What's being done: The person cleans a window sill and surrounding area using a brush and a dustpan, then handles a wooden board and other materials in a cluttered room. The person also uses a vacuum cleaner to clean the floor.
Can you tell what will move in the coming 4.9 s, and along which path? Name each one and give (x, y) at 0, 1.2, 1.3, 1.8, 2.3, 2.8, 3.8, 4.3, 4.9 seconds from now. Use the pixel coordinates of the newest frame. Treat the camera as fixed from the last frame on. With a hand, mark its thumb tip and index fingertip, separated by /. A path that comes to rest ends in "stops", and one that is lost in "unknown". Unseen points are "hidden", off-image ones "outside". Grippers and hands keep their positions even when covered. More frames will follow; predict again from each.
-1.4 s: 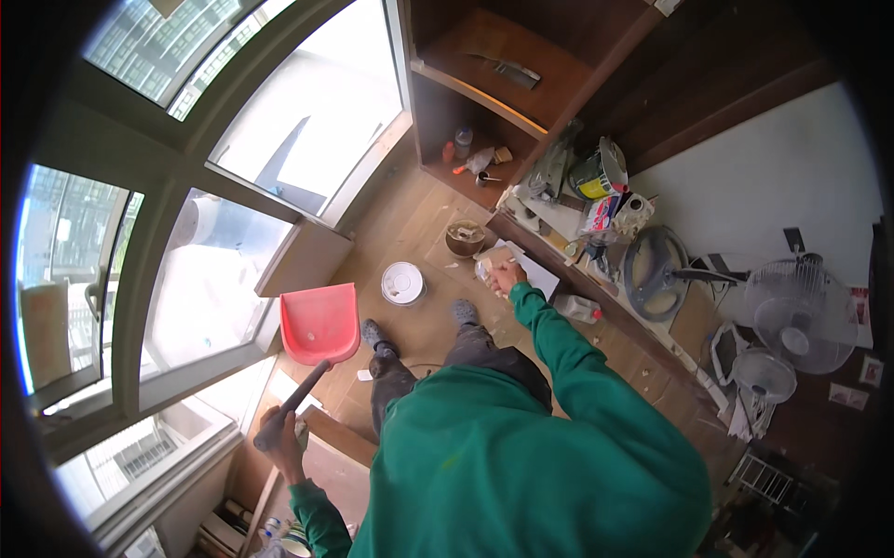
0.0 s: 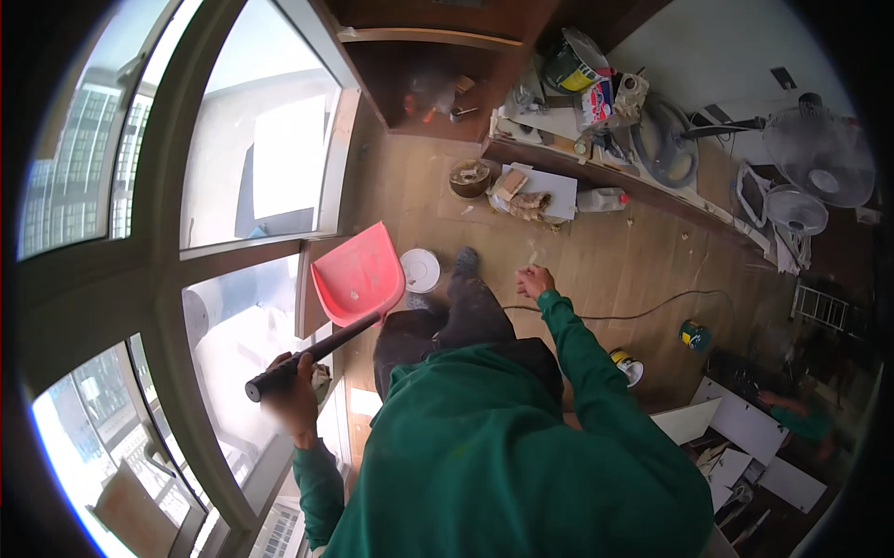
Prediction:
pink long-handled dustpan: (359, 279) (391, 158) (393, 155) (397, 153) (389, 172) (391, 194) (385, 195) (385, 186) (382, 172)
green paint bucket with white lid: (419, 271) (419, 271) (431, 257) (431, 297) (431, 281) hidden hidden hidden hidden
crumpled white rag: (320, 379) (354, 201) (357, 192) (381, 183) (375, 191) (372, 186) (366, 184) (367, 194) (339, 204)
left hand: (305, 359)/(288, 354) (354, 173)/(343, 173) (356, 175)/(344, 174) (375, 173)/(371, 171) (375, 175)/(368, 178) (372, 174)/(363, 177) (364, 172)/(355, 176) (372, 178)/(364, 179) (376, 180)/(369, 179)
right hand: (516, 272)/(518, 273) (427, 309)/(437, 315) (430, 272)/(439, 264) (440, 311)/(437, 296) (435, 275)/(435, 269) (445, 205)/(448, 187) (462, 246)/(462, 253) (429, 197)/(431, 196) (426, 218)/(429, 213)

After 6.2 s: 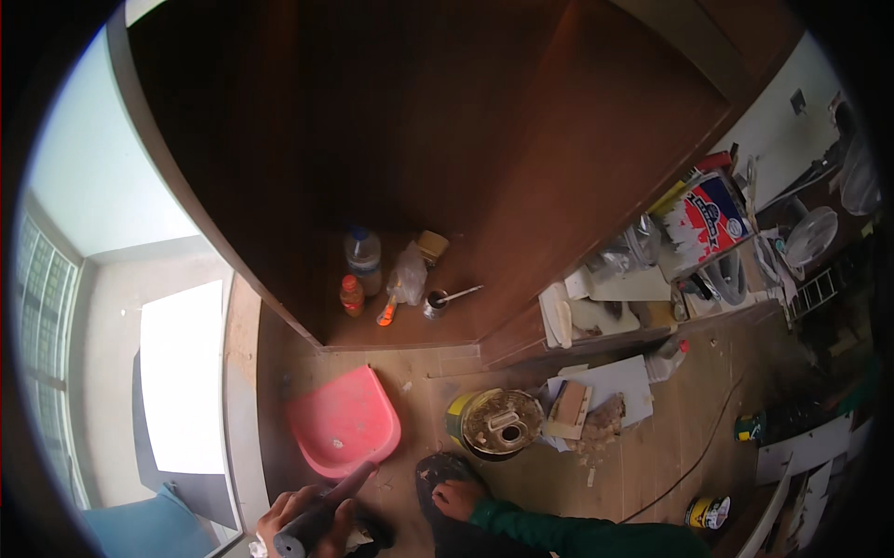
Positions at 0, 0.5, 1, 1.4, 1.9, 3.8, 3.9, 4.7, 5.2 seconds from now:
pink long-handled dustpan: (345, 423) (330, 429) (323, 441) (340, 414) (371, 388) (335, 442) (333, 445) (313, 441) (319, 422)
crumpled white rag: (260, 545) (255, 554) outside hidden hidden (261, 550) (261, 551) hidden hidden
left hand: (347, 508)/(332, 504) (344, 518)/(326, 509) (331, 531)/(329, 533) (330, 516)/(315, 509) (337, 490)/(329, 490) (316, 493)/(306, 488) (320, 495)/(308, 490) (299, 515)/(287, 511) (307, 516)/(286, 505)
right hand: (433, 497)/(436, 494) (435, 496)/(439, 493) (434, 497)/(438, 494) (434, 499)/(438, 496) (440, 496)/(443, 491) (433, 489)/(435, 484) (430, 488)/(432, 482) (385, 312)/(395, 314) (389, 302)/(392, 295)

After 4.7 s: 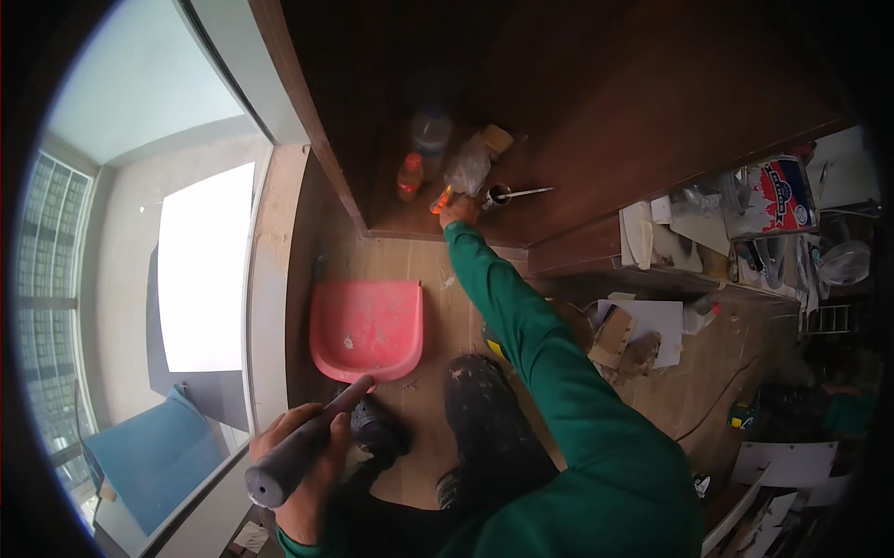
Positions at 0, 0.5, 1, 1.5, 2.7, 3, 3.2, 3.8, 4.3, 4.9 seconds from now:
pink long-handled dustpan: (366, 332) (377, 309) (379, 311) (376, 313) (382, 321) (374, 320) (381, 321) (381, 319) (372, 322) (368, 323)
clear plastic bag: (468, 167) (468, 164) (457, 176) (449, 192) (452, 181) (426, 219) (449, 210) (455, 217) (439, 289) (439, 259)
orange-handled blade tool: (441, 202) (433, 207) (421, 210) (415, 234) (445, 225) (450, 231) (467, 220) (456, 223) (447, 226) (466, 223)
left hand: (340, 424)/(323, 417) (350, 425)/(326, 411) (355, 423)/(331, 408) (354, 423)/(332, 409) (351, 420)/(331, 408) (356, 423)/(337, 411) stops
right hand: (441, 200)/(451, 204) (446, 190)/(451, 184) (454, 198)/(462, 195) (413, 217)/(424, 223) (432, 208)/(450, 192) (455, 229)/(457, 235) (472, 221)/(470, 225) (473, 211)/(471, 210) (450, 237)/(460, 231) (462, 239)/(467, 238)

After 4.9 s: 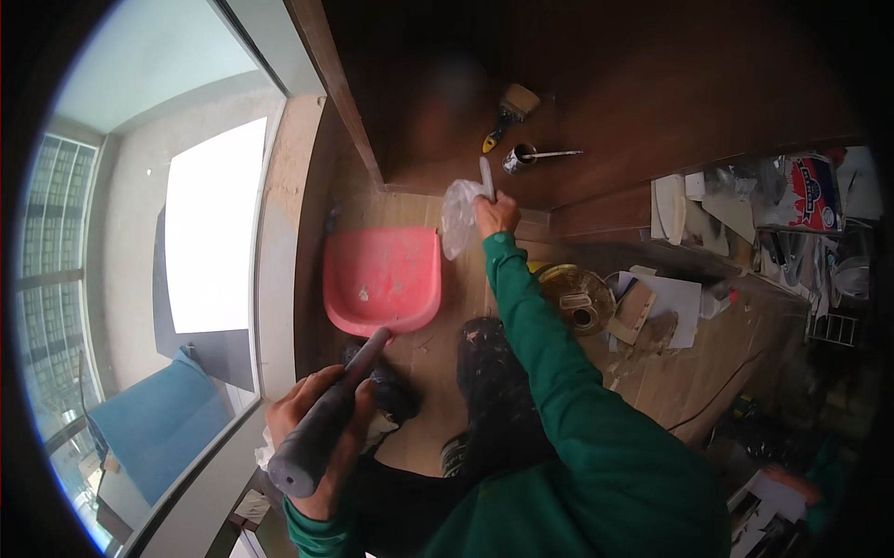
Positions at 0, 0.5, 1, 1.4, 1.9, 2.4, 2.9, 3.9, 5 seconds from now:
pink long-handled dustpan: (381, 282) (399, 267) (385, 260) (359, 273) (333, 329) (327, 351) (302, 339) (298, 342) (296, 343)
wide paintbrush with blue and yellow handle: (511, 113) (511, 113) (514, 107) (517, 104) (512, 114) (224, 218) (261, 148) (238, 175) (222, 270)
clear plastic bag: (460, 216) (459, 159) (429, 163) stops
orange-handled blade tool: (487, 181) (492, 144) (444, 183) stops
crumpled white rag: (265, 452) (264, 449) (262, 447) (261, 444) (299, 441) (302, 451) (306, 451) (308, 432) (311, 424)
left hand: (367, 391)/(344, 375) (367, 387)/(340, 373) (367, 392)/(342, 377) (365, 391)/(342, 370) (389, 389)/(370, 384) (394, 408)/(373, 401) (389, 400)/(362, 393) (380, 370)/(355, 376) (386, 354)/(360, 360)
right hand: (481, 198)/(486, 197) (475, 157)/(485, 151) (474, 140)/(492, 131) (498, 117)/(503, 121) (550, 107)/(549, 100) (320, 177)/(326, 160) (314, 126)/(318, 119) (293, 145)/(291, 141) (303, 212)/(289, 212)

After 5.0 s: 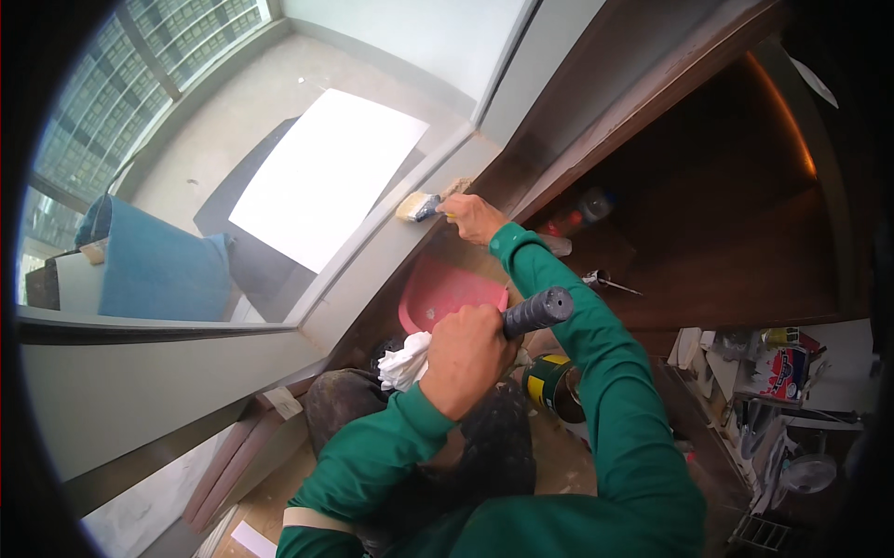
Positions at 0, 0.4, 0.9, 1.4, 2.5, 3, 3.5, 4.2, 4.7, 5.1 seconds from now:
pink long-handled dustpan: (447, 294) (450, 296) (451, 300) (451, 297) (477, 297) (472, 297) (499, 347) (501, 331) (430, 308) (446, 302)
wide paintbrush with blue and yellow handle: (425, 208) (467, 174) (457, 175) (470, 165) (512, 106) (521, 86) hidden outside (253, 89) (498, 186)
left hand: (519, 335)/(489, 333) (517, 335)/(492, 333) (518, 340)/(493, 341) (502, 355)/(481, 352) (490, 352)/(470, 343) (515, 343)/(482, 344) (511, 327)/(473, 322) (505, 343)/(481, 332) (497, 347)/(479, 341) (509, 355)/(485, 353)
right hand: (453, 218)/(443, 210) (482, 186)/(474, 173) (476, 191)/(470, 178) (479, 183)/(481, 178) (517, 98)/(521, 102) (539, 107)/(542, 102) unknown

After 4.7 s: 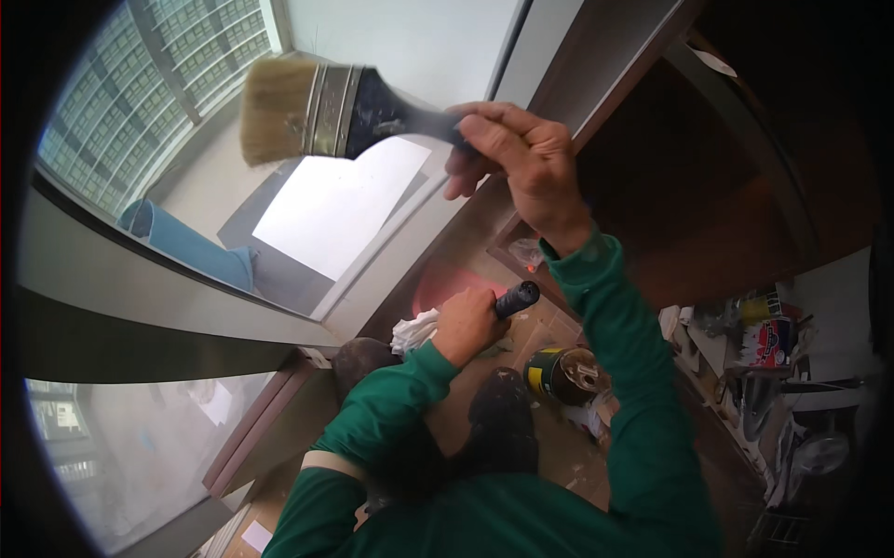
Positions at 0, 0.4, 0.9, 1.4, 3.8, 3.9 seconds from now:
pink long-handled dustpan: (447, 290) (460, 280) (457, 270) (454, 278) (357, 518) (357, 518)
wide paintbrush with blue and yellow handle: (349, 112) (501, 197) (483, 164) (468, 190) (630, 342) (624, 347)
crumpled white rag: (413, 332) (421, 337) (416, 343) (420, 345) (540, 417) (540, 429)
stack of brown-edged wooden boards: (270, 425) (270, 425) (270, 425) (270, 425) (282, 428) (288, 425)
left hand: (501, 319)/(487, 316) (511, 324)/(492, 323) (504, 331)/(486, 325) (508, 333)/(493, 325) (269, 439)/(238, 425) (276, 449)/(249, 437)
right hand: (478, 133)/(455, 130) (513, 204)/(515, 203) (500, 166)/(499, 161) (489, 189)/(488, 181) (593, 395)/(583, 374) (586, 403)/(577, 384)

